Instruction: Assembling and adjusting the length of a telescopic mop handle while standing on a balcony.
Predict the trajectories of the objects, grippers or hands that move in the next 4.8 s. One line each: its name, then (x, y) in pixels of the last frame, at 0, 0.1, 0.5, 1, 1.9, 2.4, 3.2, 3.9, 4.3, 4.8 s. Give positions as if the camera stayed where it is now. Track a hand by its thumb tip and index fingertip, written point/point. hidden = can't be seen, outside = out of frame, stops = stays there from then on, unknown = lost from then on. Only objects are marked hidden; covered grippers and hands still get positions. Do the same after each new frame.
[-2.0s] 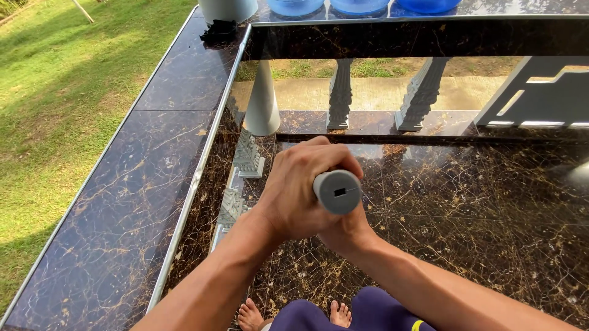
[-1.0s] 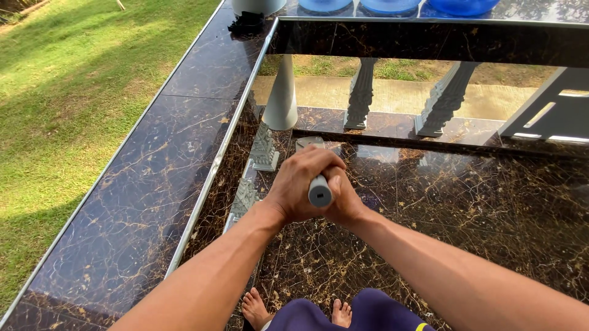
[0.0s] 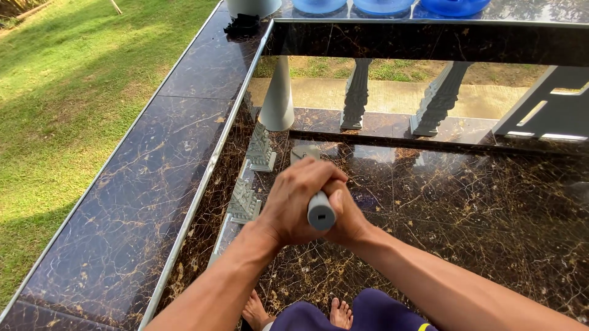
mop with grey telescopic handle: (320, 211) (326, 193) (325, 174) (345, 197) (365, 188) (393, 162) (449, 135) (405, 174) (417, 131) (423, 113)
left hand: (337, 199)/(338, 184) (344, 184)/(343, 174) (352, 169)/(349, 158) (362, 186)/(364, 172) (387, 180)/(388, 165) (424, 158)/(417, 144) (476, 157)/(463, 140) (433, 168)/(431, 153) (451, 130)/(450, 119) (455, 115)/(446, 109)
right hand: (298, 208)/(298, 200) (295, 196)/(299, 192) (298, 179)/(304, 173) (318, 195)/(321, 186) (337, 183)/(341, 169) (358, 164)/(364, 164) (388, 156)/(396, 154) (376, 171)/(381, 156) (388, 134)/(390, 132) (391, 121)/(395, 126)

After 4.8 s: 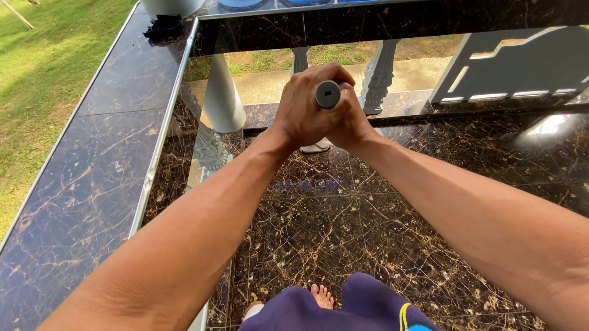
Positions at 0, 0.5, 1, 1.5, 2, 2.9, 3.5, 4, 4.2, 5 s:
mop with grey telescopic handle: (328, 95) (319, 175) (354, 190) (463, 113) (427, 102) (409, 130) (421, 157) (417, 131) (423, 130) (419, 108)
left hand: (349, 93)/(346, 88) (343, 186)/(339, 168) (389, 215)/(387, 191) (516, 123)/(498, 115) (458, 101)/(438, 106) (449, 120)/(433, 113) (453, 147)/(444, 132) (450, 124)/(442, 114) (470, 123)/(451, 110) (458, 100)/(445, 95)
right hand: (305, 107)/(309, 111) (300, 177)/(301, 173) (314, 199)/(319, 199) (416, 135)/(416, 131) (396, 117)/(395, 119) (379, 135)/(380, 134) (393, 154)/(395, 142) (387, 141)/(390, 141) (389, 138)/(394, 139) (389, 118)/(391, 118)

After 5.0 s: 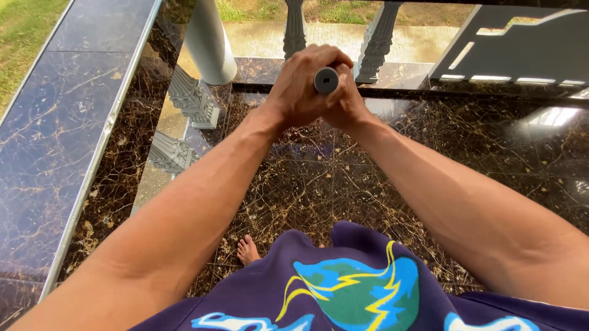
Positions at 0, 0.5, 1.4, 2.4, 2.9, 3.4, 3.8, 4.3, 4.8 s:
mop with grey telescopic handle: (326, 81) (331, 101) (337, 122) (346, 118) (363, 111) (360, 135) (361, 137) (370, 134) (358, 131)
left hand: (348, 78)/(345, 71) (354, 99)/(351, 86) (357, 118)/(355, 105) (372, 111)/(365, 101) (387, 114)/(388, 97) (380, 133)/(384, 111) (384, 139)/(388, 117) (393, 132)/(396, 112) (383, 132)/(386, 109)
right hand: (304, 88)/(307, 88) (311, 102)/(314, 101) (308, 122)/(315, 108) (322, 116)/(328, 103) (333, 114)/(338, 102) (335, 133)/(343, 117) (334, 133)/(343, 116) (344, 128)/(351, 119) (336, 127)/(342, 124)

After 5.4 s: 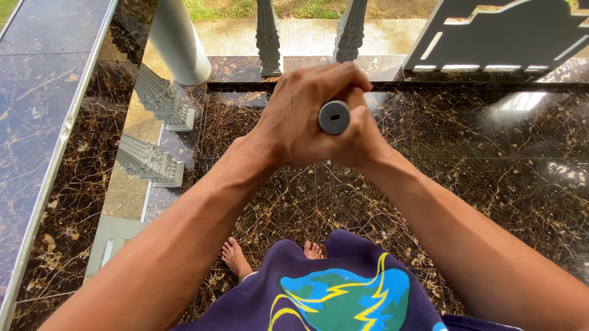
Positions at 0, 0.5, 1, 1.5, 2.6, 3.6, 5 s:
mop with grey telescopic handle: (334, 118) (336, 123) (338, 139) (360, 118) (382, 96) (425, 91) (398, 200)
left hand: (357, 120)/(357, 92) (358, 118)/(356, 98) (359, 136)/(362, 112) (379, 115)/(384, 91) (407, 98)/(408, 79) (465, 101)/(455, 82) (431, 227)/(428, 199)
right hand: (302, 120)/(314, 96) (312, 119)/(318, 108) (319, 128)/(323, 107) (322, 123)/(333, 107) (339, 102)/(348, 95) (370, 104)/(377, 101) (356, 185)/(357, 180)

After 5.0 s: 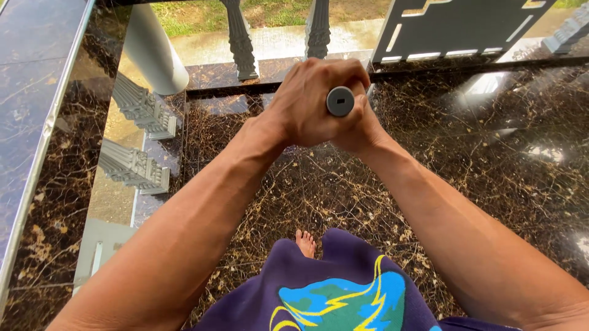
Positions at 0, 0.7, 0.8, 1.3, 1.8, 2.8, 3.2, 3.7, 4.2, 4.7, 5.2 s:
mop with grey telescopic handle: (340, 101) (345, 131) (349, 113) (367, 75) (398, 71) (403, 58) (417, 62) (490, 13) (426, 49) (440, 51) (467, 11)
left hand: (360, 106)/(359, 92) (369, 132)/(371, 110) (373, 112)/(374, 96) (393, 65)/(389, 51) (427, 60)/(420, 48) (432, 46)/(425, 35) (448, 49)/(441, 39) (531, 4)/outside (451, 42)/(448, 32) (470, 41)/(461, 32) (506, 0)/outside
right hand: (308, 99)/(310, 99) (313, 129)/(320, 127) (319, 114)/(324, 112) (346, 82)/(348, 78) (371, 75)/(377, 59) (380, 60)/(380, 55) (392, 63)/(397, 48) (446, 28)/(447, 35) (399, 54)/(401, 50) (409, 54)/(413, 47) (428, 29)/(434, 36)

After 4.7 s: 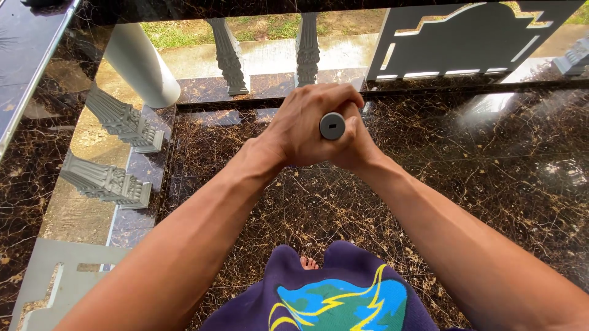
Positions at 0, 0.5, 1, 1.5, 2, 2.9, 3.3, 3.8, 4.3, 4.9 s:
mop with grey telescopic handle: (332, 126) (336, 97) (332, 121) (334, 154) (336, 128) (340, 165) (370, 203) (359, 182) (418, 107) (478, 104)
left hand: (353, 124)/(352, 108) (359, 98)/(362, 84) (354, 122)/(352, 108) (355, 154)/(357, 128) (351, 128)/(361, 102) (359, 164)/(360, 141) (397, 227)/(391, 197) (385, 184)/(386, 161) (449, 101)/(447, 87) (515, 100)/(513, 78)
right hand: (305, 124)/(310, 116) (304, 108)/(316, 114) (309, 123)/(313, 114) (308, 152)/(311, 135) (308, 133)/(316, 127) (316, 160)/(319, 142) (324, 198)/(332, 187) (334, 172)/(339, 159) (392, 110)/(395, 111) (439, 111)/(448, 88)

